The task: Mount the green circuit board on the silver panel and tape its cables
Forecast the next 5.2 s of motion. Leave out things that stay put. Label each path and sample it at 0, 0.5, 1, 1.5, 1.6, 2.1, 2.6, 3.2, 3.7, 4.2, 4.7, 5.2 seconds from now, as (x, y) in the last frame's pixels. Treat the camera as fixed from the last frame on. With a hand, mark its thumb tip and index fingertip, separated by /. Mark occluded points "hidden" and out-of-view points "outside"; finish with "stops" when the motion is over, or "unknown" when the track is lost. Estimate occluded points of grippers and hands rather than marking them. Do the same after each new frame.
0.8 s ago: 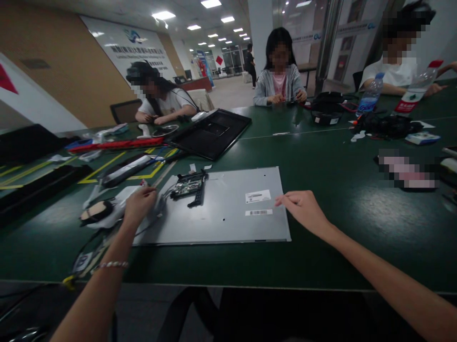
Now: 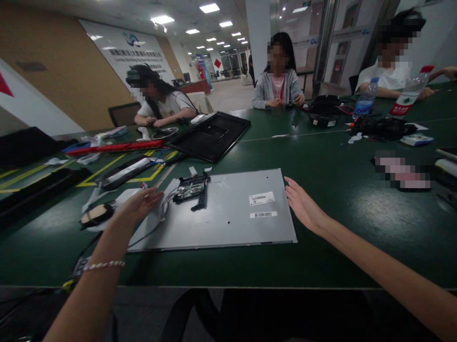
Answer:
silver metal panel: (223, 209) (245, 215) (265, 213) (285, 211) (288, 210) (293, 209) stops
green circuit board in black bracket: (191, 189) (191, 189) (191, 189) (191, 189) (191, 189) (191, 189) (191, 189) (265, 186) (287, 203) stops
left hand: (156, 190)/(160, 190) (172, 195)/(177, 191) (195, 197)/(196, 190) (216, 193)/(216, 186) (219, 192)/(219, 186) (229, 195)/(226, 187) (245, 204)/(236, 178) (255, 202)/(255, 174) (277, 219)/(276, 181) (245, 194)/(239, 177) (244, 202)/(239, 189) (216, 174)/(215, 169)
right hand: (292, 184)/(285, 174) (325, 187)/(312, 180) (348, 186)/(336, 180) (362, 186)/(352, 180) (361, 187)/(352, 180) (356, 192)/(346, 191) (347, 204)/(341, 191) (346, 204)/(341, 192) (346, 204)/(341, 192) (347, 205)/(341, 191) (345, 199)/(341, 190) (329, 186)/(325, 175)

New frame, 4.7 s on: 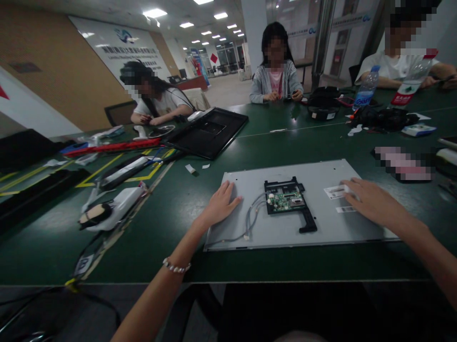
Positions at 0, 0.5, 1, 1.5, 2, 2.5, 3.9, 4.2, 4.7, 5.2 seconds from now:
short white tape piece: (206, 166) (206, 166) (206, 166) (206, 166) (206, 166) (206, 166) (262, 169) (288, 180) stops
left hand: (241, 198)/(236, 185) (213, 170)/(212, 166) (213, 162)/(211, 163) (267, 208)/(270, 174) (271, 212)/(272, 175) (270, 216)/(271, 174) (261, 169)/(263, 171) (283, 182)/(282, 186) (285, 182)/(286, 186) (282, 182)/(290, 183)
right hand: (343, 193)/(339, 184) (327, 180)/(324, 169) (327, 180)/(324, 169) (326, 179)/(323, 169) (326, 179)/(322, 169) (326, 180)/(323, 170) (326, 181)/(322, 170) (326, 180)/(322, 170) (326, 180)/(322, 170) (324, 179)/(320, 166)

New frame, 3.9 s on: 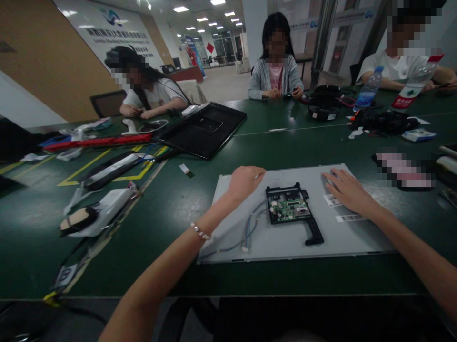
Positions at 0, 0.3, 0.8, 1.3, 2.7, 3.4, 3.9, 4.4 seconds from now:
short white tape piece: (263, 173) (289, 185) (292, 185) (292, 184) (288, 188) stops
long white tape strip: (186, 170) (186, 170) (186, 170) (186, 170) (187, 172) (191, 170) (245, 214) (249, 219)
left hand: (262, 174)/(264, 175) (285, 188)/(283, 192) (287, 189)/(288, 192) (283, 188)/(292, 189) (191, 177)/(189, 167) (189, 169)/(192, 165) (245, 228)/(256, 218) (260, 238)/(261, 223)
right hand: (328, 187)/(323, 175) (328, 186)/(323, 175) (328, 186)/(323, 175) (326, 186)/(322, 172) (305, 218)/(300, 182) (308, 201)/(301, 179) (309, 205)/(300, 182) (281, 249)/(263, 231)

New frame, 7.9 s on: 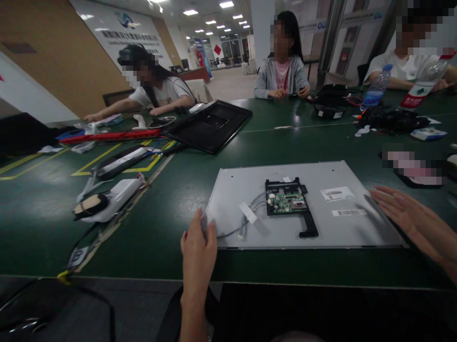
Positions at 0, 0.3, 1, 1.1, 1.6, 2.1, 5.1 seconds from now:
silver metal panel: (288, 203) (276, 202) (236, 199) (231, 199) (209, 197) stops
left hand: (212, 224)/(204, 208) (198, 218)/(183, 207) (202, 220)/(180, 209) (203, 220)/(181, 209) (207, 221)/(187, 209) (217, 220)/(211, 203) (196, 159)/(197, 158)

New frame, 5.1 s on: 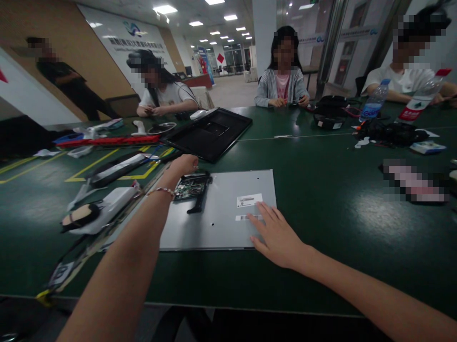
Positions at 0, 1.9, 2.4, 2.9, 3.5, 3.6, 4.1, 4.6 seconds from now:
silver metal panel: (207, 209) (209, 212) (223, 216) (240, 216) (256, 217) (256, 217) (266, 218) (285, 219)
left hand: (195, 169)/(197, 167) (160, 185)/(157, 185) unknown
right hand: (250, 239)/(248, 215) (280, 196)/(274, 184) (288, 191)/(287, 177) (307, 174)/(305, 167) (321, 171)/(319, 165) (321, 171)/(319, 165) (325, 170)/(326, 162) (334, 170)/(335, 162)

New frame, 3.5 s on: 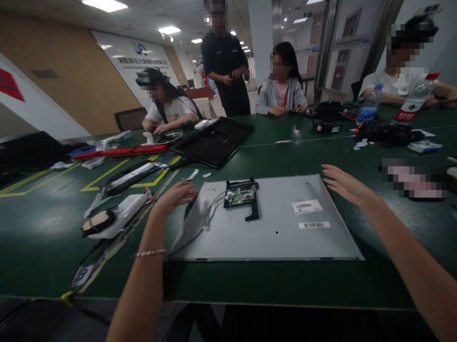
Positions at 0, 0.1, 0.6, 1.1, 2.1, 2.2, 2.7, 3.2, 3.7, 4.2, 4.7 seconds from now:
silver metal panel: (263, 217) (263, 217) (272, 217) (290, 218) (303, 217) stops
green circuit board in black bracket: (240, 195) (240, 195) (240, 195) (240, 195) (240, 195) (240, 195) (275, 195) (299, 209) stops
left hand: (195, 185)/(194, 184) (197, 185)/(196, 183) (202, 184)/(201, 182) (215, 183)/(212, 178) (233, 189)/(230, 178) (234, 190)/(232, 179) (234, 193)/(232, 182) (236, 194)/(236, 184) (241, 194)/(238, 184) (243, 201)/(239, 188) (266, 203)/(264, 179)
right hand: (323, 172)/(320, 166) (323, 172)/(320, 165) (327, 170)/(327, 163) (335, 170)/(336, 162) (297, 196)/(292, 165) (292, 203)/(283, 168) (290, 205)/(280, 171) (317, 220)/(307, 183) (325, 195)/(318, 176) (331, 197)/(325, 183) (334, 184)/(321, 180)

